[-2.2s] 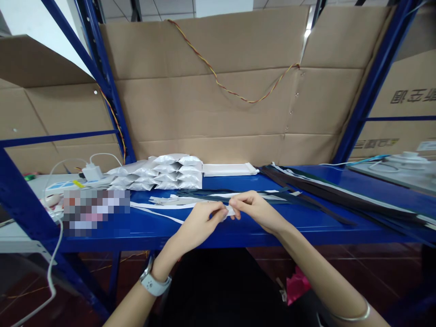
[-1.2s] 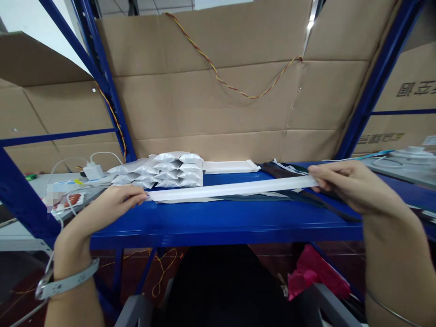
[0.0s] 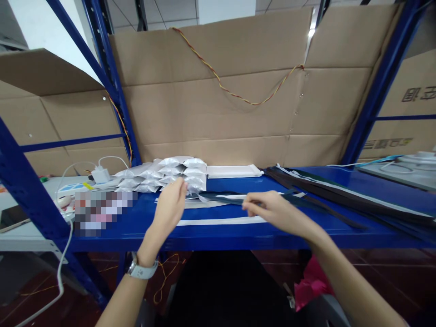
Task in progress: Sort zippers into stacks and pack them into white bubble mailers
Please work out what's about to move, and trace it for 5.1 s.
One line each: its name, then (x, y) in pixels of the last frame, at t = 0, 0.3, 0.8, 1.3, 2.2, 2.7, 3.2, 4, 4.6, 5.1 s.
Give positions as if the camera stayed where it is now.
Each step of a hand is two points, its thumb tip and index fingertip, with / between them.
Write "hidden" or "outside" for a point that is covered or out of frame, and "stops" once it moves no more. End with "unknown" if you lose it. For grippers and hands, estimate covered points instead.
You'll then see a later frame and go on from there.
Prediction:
light grey zipper: (228, 200) (233, 204) (224, 204) (201, 183) (224, 206) (182, 213) (230, 195) (225, 222) stops
beige-grey zipper: (203, 205) (203, 205) (203, 205) (203, 205) (203, 205) (203, 205) (203, 205) (223, 207) (240, 204) (252, 203)
left hand: (186, 185)/(185, 195) (221, 202)/(221, 211) (218, 199)/(216, 206) (141, 173)/(141, 183) (216, 197)/(213, 210) (222, 205)/(216, 209) unknown
right hand: (246, 204)/(247, 213) (221, 212)/(221, 224) (224, 210)/(236, 222) (254, 192)/(253, 199) (248, 189)/(251, 212) (248, 192)/(258, 216) (307, 176)/(322, 197) (284, 190)/(286, 198) (215, 219)/(211, 222) (220, 212)/(219, 222)

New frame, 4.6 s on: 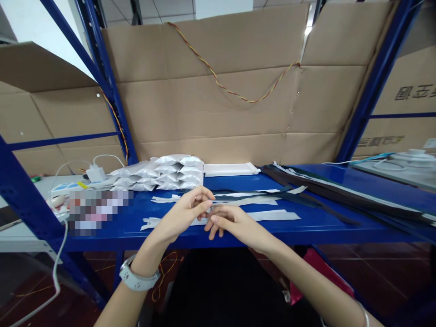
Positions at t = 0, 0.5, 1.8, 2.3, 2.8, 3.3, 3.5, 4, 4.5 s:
beige-grey zipper: (235, 202) (247, 201) (184, 190) (194, 207) (174, 209) (222, 183) (224, 181) (223, 217) (218, 216)
left hand: (214, 202)/(214, 203) (223, 205)/(220, 206) (102, 175)/(100, 179) (191, 189)/(187, 196) (227, 210)/(220, 219) (164, 190)/(158, 198) (134, 190)/(130, 196) (141, 210)/(131, 218) (157, 201)/(160, 203)
right hand: (210, 217)/(206, 221) (215, 210)/(214, 220) (270, 191)/(270, 197) (249, 184)/(250, 207) (228, 203)/(244, 219) (288, 168)/(300, 184) (314, 165)/(328, 177) (305, 189)/(322, 199) (296, 192)/(298, 193)

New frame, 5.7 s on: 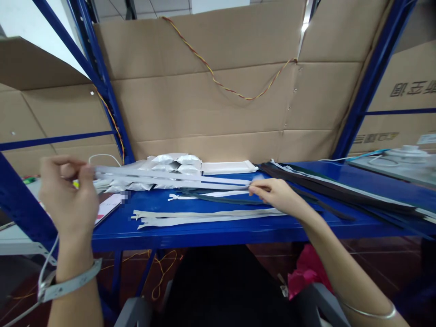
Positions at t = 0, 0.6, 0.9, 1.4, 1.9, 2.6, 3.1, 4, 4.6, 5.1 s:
pale grey-white zipper: (174, 178) (160, 203) (163, 204) (173, 207) (169, 203) (216, 185) (215, 215) stops
dark green zipper: (235, 201) (235, 201) (235, 201) (235, 201) (235, 201) (235, 201) (235, 201) (230, 189) (260, 196) (266, 201)
right hand: (251, 190)/(251, 199) (239, 191)/(236, 192) (210, 201)/(209, 202) (229, 193)/(232, 193) (226, 206)/(230, 205) (292, 178)/(296, 171) (251, 193)/(247, 195) (231, 185)/(229, 189) (222, 197)/(224, 198) (224, 207)/(226, 212)

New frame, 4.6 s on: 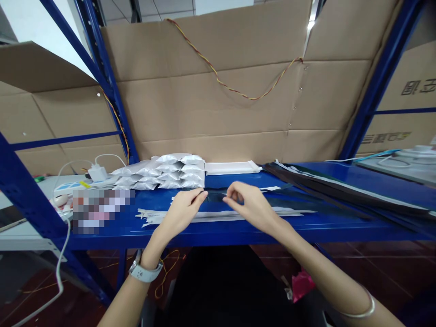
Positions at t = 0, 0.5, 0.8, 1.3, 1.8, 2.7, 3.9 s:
dark green zipper: (266, 196) (272, 201) (203, 184) (198, 204) (175, 206) (219, 186) (221, 215)
white zipper: (267, 189) (267, 189) (267, 189) (267, 189) (267, 189) (267, 189) (218, 196)
left hand: (207, 193)/(201, 206) (209, 194)/(198, 209) (139, 176)/(134, 188) (154, 184)/(145, 180) (228, 210)/(224, 215) (142, 194)/(142, 197) (183, 190)/(183, 192)
right hand: (227, 197)/(229, 198) (229, 207)/(231, 212) (268, 191)/(270, 195) (256, 191)/(258, 201) (232, 200)/(231, 212) (297, 176)/(294, 163) (252, 200)/(248, 199)

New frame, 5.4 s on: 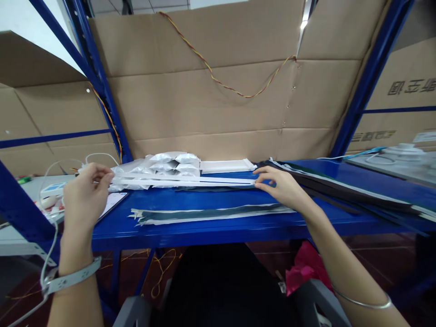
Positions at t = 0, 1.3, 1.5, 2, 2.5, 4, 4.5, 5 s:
white zipper: (184, 181) (226, 186) (228, 178) (212, 212) stops
dark green zipper: (221, 188) (221, 188) (221, 188) (221, 188) (221, 189) (189, 182) (195, 202) (173, 206)
right hand: (256, 183)/(256, 188) (266, 166)/(276, 184) (302, 156)/(313, 172) (255, 179)/(257, 184) (209, 183)/(208, 185) (251, 190)/(252, 195) (250, 186)/(256, 198) (231, 190)/(237, 208)

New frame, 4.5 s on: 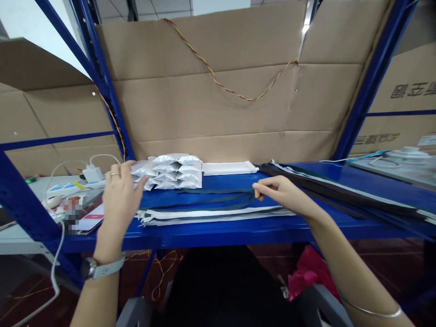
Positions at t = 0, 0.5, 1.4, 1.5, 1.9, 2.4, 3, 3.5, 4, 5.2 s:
dark green zipper: (198, 203) (177, 207) (221, 189) (217, 210) stops
dark green zipper: (228, 191) (228, 191) (228, 191) (228, 191) (228, 191) (222, 191) (226, 193) (247, 201) (250, 199) (204, 200)
left hand: (150, 177)/(140, 168) (228, 208)/(226, 212) unknown
right hand: (253, 188)/(258, 200) (234, 192)/(240, 210) (295, 170)/(300, 180) unknown

